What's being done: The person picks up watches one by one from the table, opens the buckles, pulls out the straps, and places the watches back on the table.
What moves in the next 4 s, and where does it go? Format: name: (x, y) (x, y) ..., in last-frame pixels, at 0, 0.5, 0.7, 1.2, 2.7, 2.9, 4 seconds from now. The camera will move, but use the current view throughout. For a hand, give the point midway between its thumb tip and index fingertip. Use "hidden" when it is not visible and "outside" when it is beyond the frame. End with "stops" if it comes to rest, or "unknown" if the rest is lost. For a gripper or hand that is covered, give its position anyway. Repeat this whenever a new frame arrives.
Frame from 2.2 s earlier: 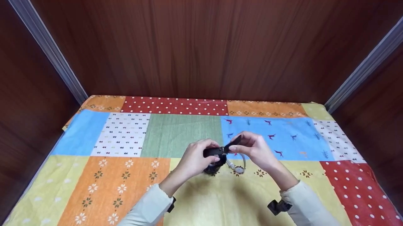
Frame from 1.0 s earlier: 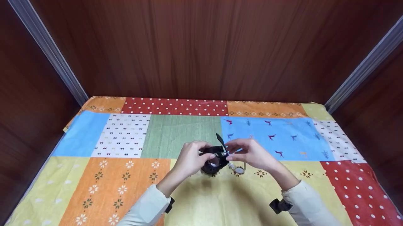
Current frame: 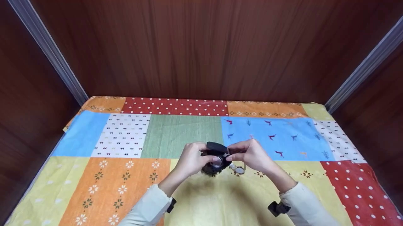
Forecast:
right hand: (228, 153) (227, 152) (227, 152) (225, 154) (231, 148) stops

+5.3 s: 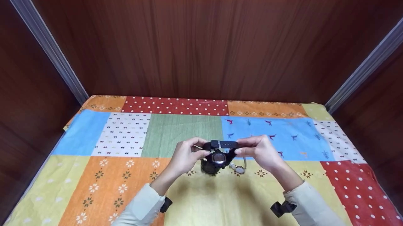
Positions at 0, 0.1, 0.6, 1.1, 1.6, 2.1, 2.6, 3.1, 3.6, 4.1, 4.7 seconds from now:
black digital wristwatch: (219, 156) (220, 156) (220, 157) (220, 158) (222, 158) (222, 157) (220, 158) (213, 160) (197, 162) (187, 168) (181, 173)
left hand: (212, 147) (212, 147) (211, 148) (211, 148) (209, 145) (208, 145) (208, 143) (203, 142) (189, 144) (180, 151) (174, 157)
right hand: (237, 145) (236, 145) (237, 146) (238, 146) (241, 142) (242, 142) (240, 142) (231, 142) (215, 145) (203, 150) (196, 156)

